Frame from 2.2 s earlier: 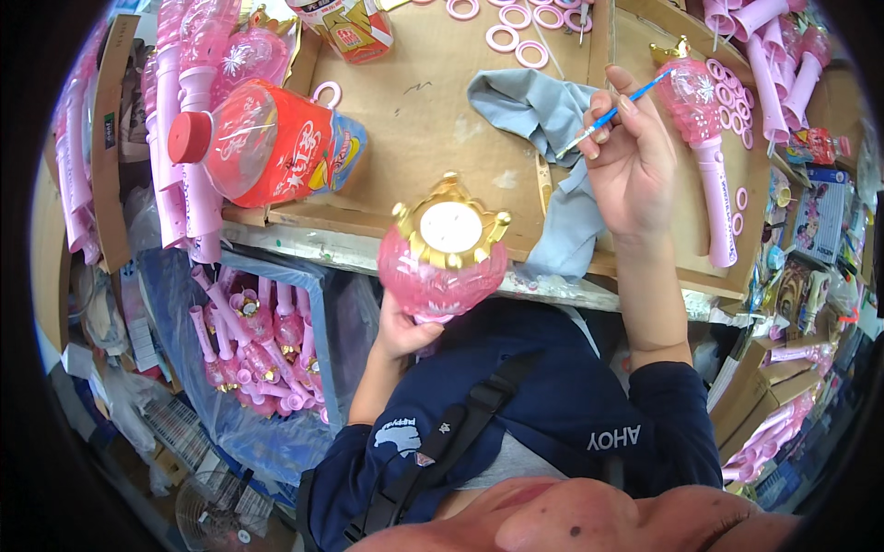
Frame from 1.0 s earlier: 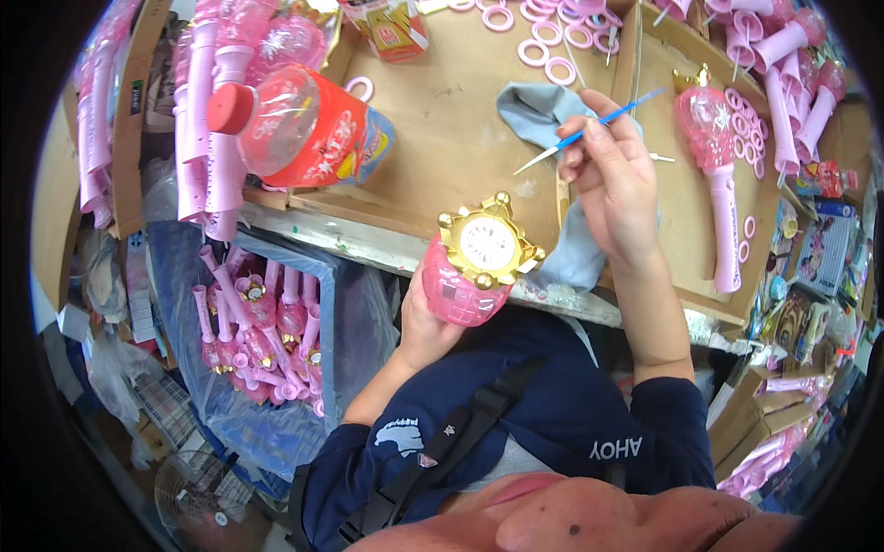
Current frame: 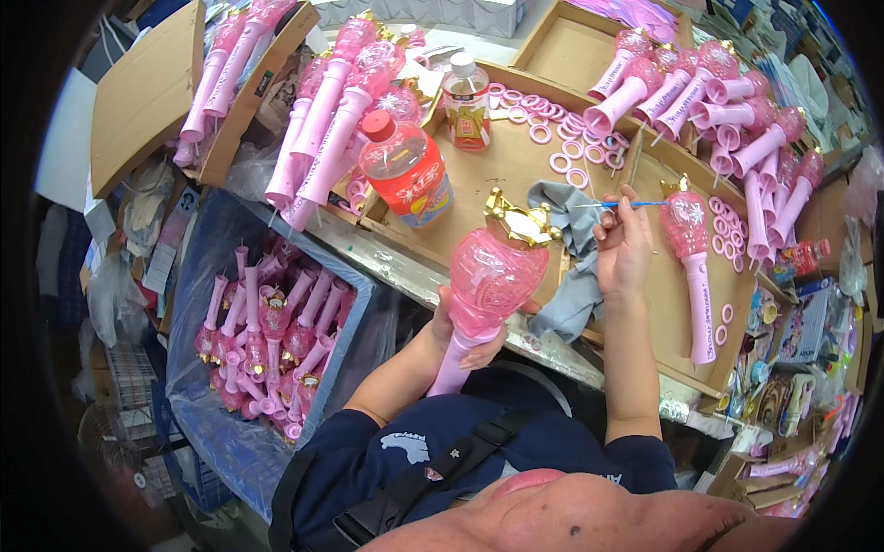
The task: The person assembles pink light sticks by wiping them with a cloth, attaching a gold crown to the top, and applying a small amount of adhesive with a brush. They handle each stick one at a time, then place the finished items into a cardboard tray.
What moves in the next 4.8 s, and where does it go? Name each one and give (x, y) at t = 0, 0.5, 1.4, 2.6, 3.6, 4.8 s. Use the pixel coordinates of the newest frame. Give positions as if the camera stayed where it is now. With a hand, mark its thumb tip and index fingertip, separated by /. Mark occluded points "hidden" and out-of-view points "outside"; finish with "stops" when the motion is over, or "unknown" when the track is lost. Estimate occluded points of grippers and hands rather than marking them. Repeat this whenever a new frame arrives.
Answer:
pink light stick with gold crown: (483, 304) (462, 302) (476, 283) (472, 279) (740, 276) (691, 301)
thin blue brush: (619, 204) (626, 205) (760, 317) (736, 384) hidden hidden
left hand: (428, 287)/(534, 309) (465, 303)/(483, 342) (443, 263)/(481, 283) (451, 257)/(482, 276) (676, 332)/(703, 298) (598, 307)/(602, 293)
right hand: (627, 201)/(623, 187) (629, 200)/(624, 187) (742, 343)/(747, 331) (728, 387)/(735, 391) (678, 335)/(717, 301) (597, 151)/(603, 154)

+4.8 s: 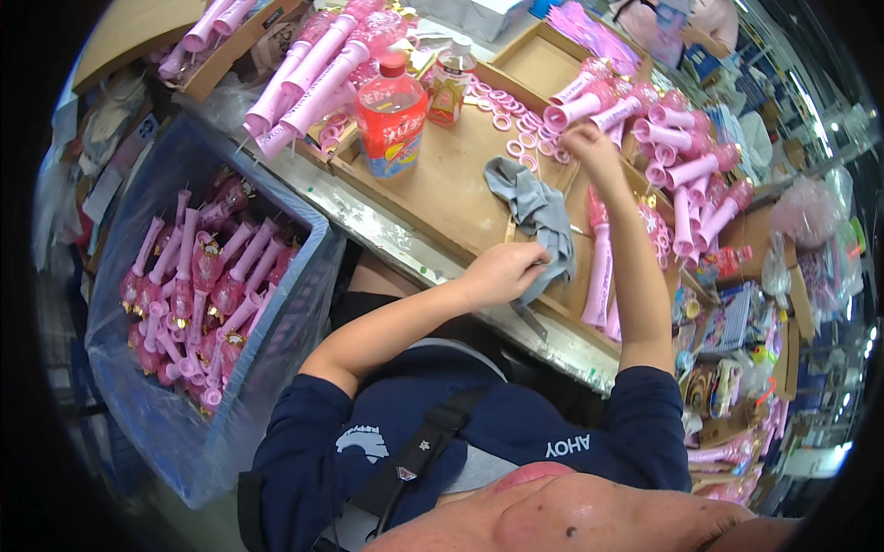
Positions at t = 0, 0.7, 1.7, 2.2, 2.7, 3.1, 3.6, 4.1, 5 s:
large light gray cloth: (540, 221) (590, 146) (355, 309) (300, 302) (316, 281) (321, 283) (224, 247) (231, 246) (238, 245)
plastic bottle with red label and cap: (392, 120) (392, 120) (392, 120) (392, 120) (392, 120) (392, 120) (399, 105) (339, 139) (273, 107)
left hand: (540, 271)/(544, 259) (565, 251)/(570, 238) (429, 271)/(437, 243) (327, 226)/(359, 222) (367, 236)/(352, 201) (371, 253)/(360, 217) (253, 203)/(254, 186) (263, 220)/(257, 224) (272, 215)/(269, 219)
right hand: (553, 138)/(557, 145) (639, 74)/(628, 76) (422, 262)/(419, 248) (317, 186)/(317, 178) (331, 188)/(339, 158) (364, 199)/(373, 181) (368, 136)/(443, 88) (348, 152)/(320, 111) (273, 140)/(236, 134)

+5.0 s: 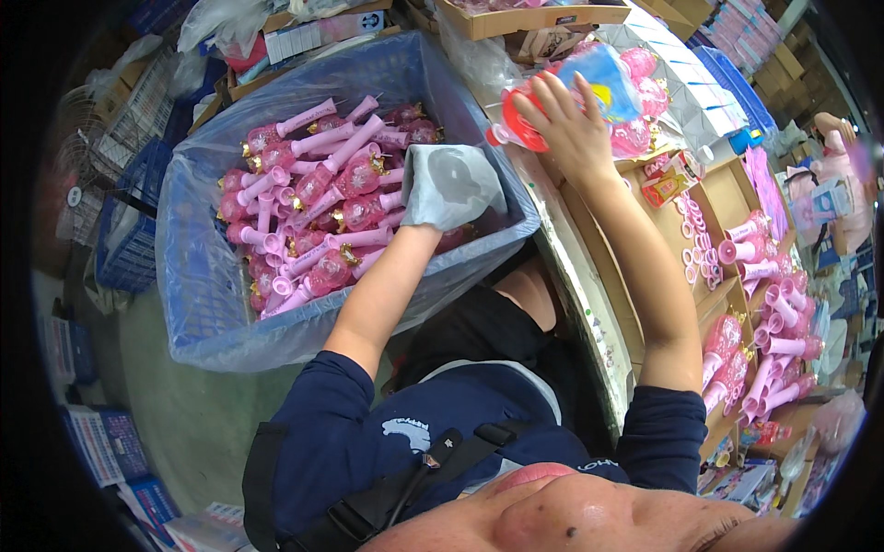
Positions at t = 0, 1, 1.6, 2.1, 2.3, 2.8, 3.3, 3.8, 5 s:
large light gray cloth: (452, 185) (255, 223) (273, 210) (278, 219) (285, 215) (270, 214) (332, 184) (576, 331) (492, 291)
plastic bottle with red label and cap: (566, 101) (651, 194) stops
pink light stick with gold crown: hidden hidden hidden hidden hidden (319, 250) (559, 224) (591, 310) (482, 241)
left hand: (489, 181)/(483, 182) (260, 188)/(263, 185) (299, 179)/(297, 167) (298, 184)/(296, 179) (306, 184)/(301, 176) (290, 187)/(287, 179) (376, 149)/(364, 129) (579, 246)/(582, 226) (439, 246)/(506, 255)
right hand: (545, 125)/(520, 95) (410, 216)/(398, 199) (362, 263)/(349, 237) (347, 284)/(336, 261) (348, 277)/(339, 252) (348, 265)/(335, 238) (609, 191)/(620, 174) (667, 235)/(672, 219) (495, 372)/(472, 350)

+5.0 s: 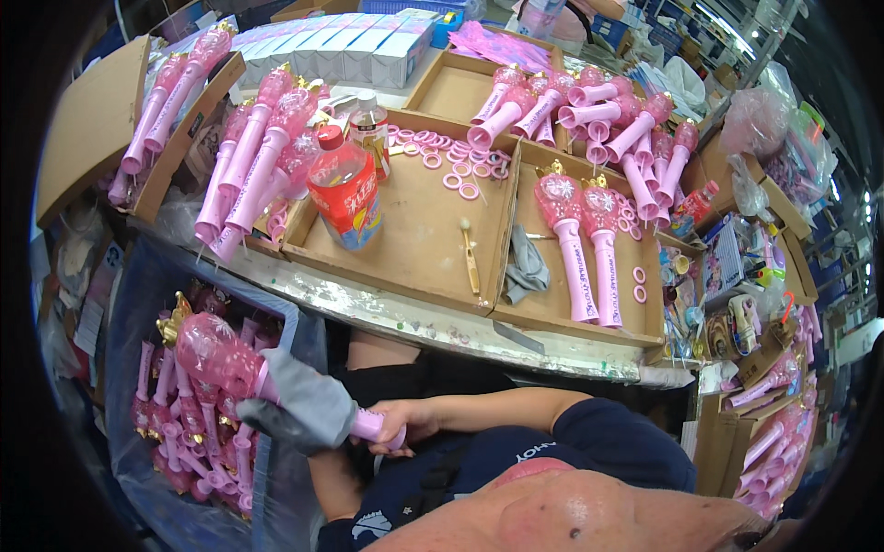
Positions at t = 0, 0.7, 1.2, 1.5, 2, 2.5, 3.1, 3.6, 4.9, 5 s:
large light gray cloth: (303, 402) (295, 401) (301, 399) (314, 395) (368, 397) (391, 379) (409, 389) (403, 373) (381, 387) (396, 382)
pink light stick with gold crown: (262, 375) (260, 362) (266, 363) (271, 363) (414, 314) (419, 303) (443, 278) (452, 257) (530, 278) (531, 291)
left hand: (242, 411)/(281, 371) (276, 370)/(288, 367) (257, 394)/(286, 350) (331, 372)/(297, 359) (422, 379)/(398, 363) (447, 360)/(425, 350) (458, 379)/(447, 367) (470, 358)/(456, 357) (429, 357)/(419, 340) (423, 357)/(421, 351)
right hand: (379, 444)/(355, 440) (364, 428)/(347, 398) (378, 438)/(364, 423) (391, 408)/(381, 380) (444, 308)/(420, 248) (432, 271)/(435, 222) (454, 234)/(458, 197) (503, 228)/(441, 223) (527, 298)/(500, 256) (509, 318)/(492, 273)

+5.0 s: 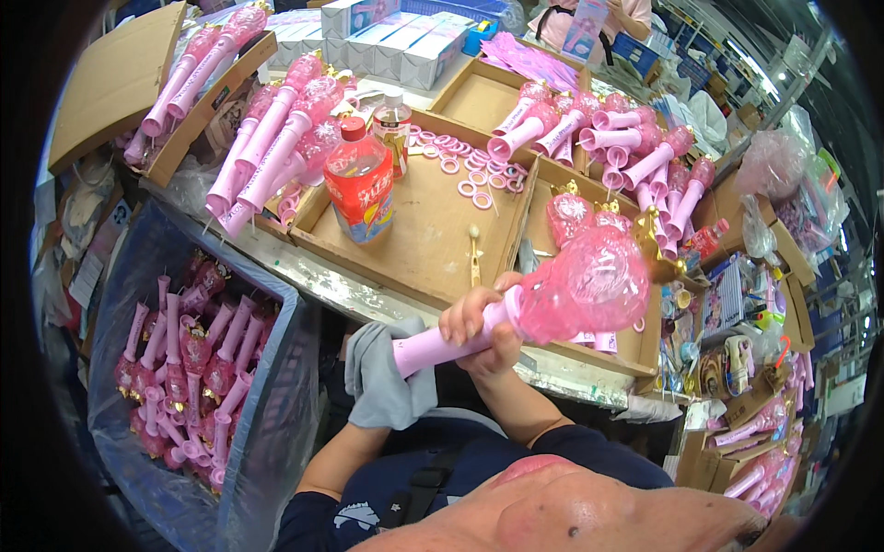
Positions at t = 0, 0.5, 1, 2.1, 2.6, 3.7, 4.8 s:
large light gray cloth: (385, 379) (351, 371) (310, 369) (341, 368) (339, 370) (345, 379) (300, 380)
pink light stick with gold crown: (532, 306) (408, 339) (393, 362) (440, 391) (433, 375) (445, 387) (340, 347)
left hand: (416, 358)/(415, 352) (324, 312)/(371, 301) (274, 308)/(328, 273) (344, 327)/(394, 334) (386, 340)/(381, 313) (369, 323)/(393, 330) (265, 321)/(303, 293)
right hand: (507, 330)/(496, 283) (397, 362)/(413, 318) (393, 389)/(406, 352) (439, 420)/(452, 384) (423, 406)/(447, 360) (433, 414)/(451, 378) (398, 405)/(409, 381)

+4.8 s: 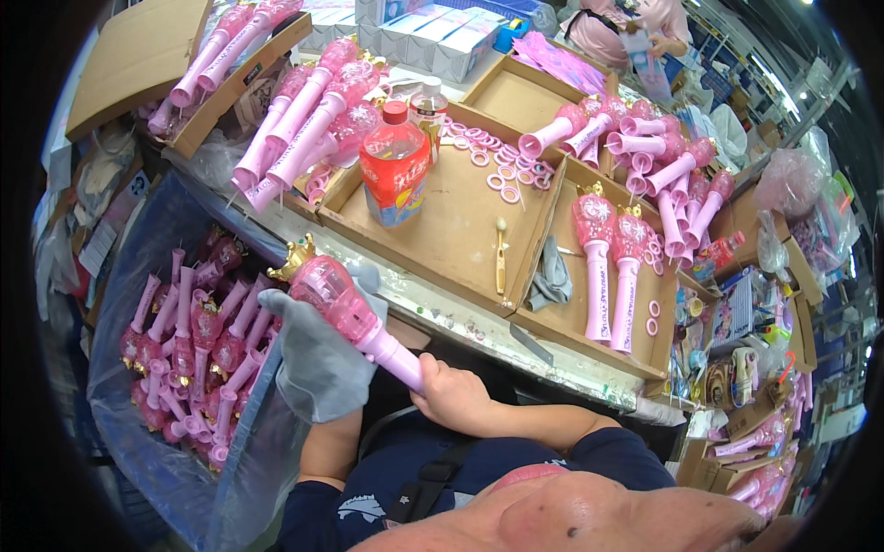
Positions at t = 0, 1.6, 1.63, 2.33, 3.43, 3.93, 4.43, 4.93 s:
large light gray cloth: (320, 359) (308, 343) (307, 341) (300, 343) (358, 370) (418, 347) (422, 351) (405, 343)
pink light stick with gold crown: (362, 328) (345, 347) (347, 345) (353, 331) (328, 288) (464, 253) (473, 243) (472, 240)
left hand: (290, 297)/(330, 272) (298, 310)/(261, 299) (300, 308)/(264, 292) (316, 289)/(286, 267) (394, 347)/(392, 332) (475, 344)/(473, 337) (433, 307)/(453, 309) (437, 305)/(445, 306)
right hand: (414, 391)/(427, 368) (392, 418)/(379, 392) (391, 413)/(381, 384) (396, 384)/(405, 360) (422, 378)/(420, 361) (470, 224)/(464, 208) (476, 188)/(503, 180) (459, 274)/(481, 235)

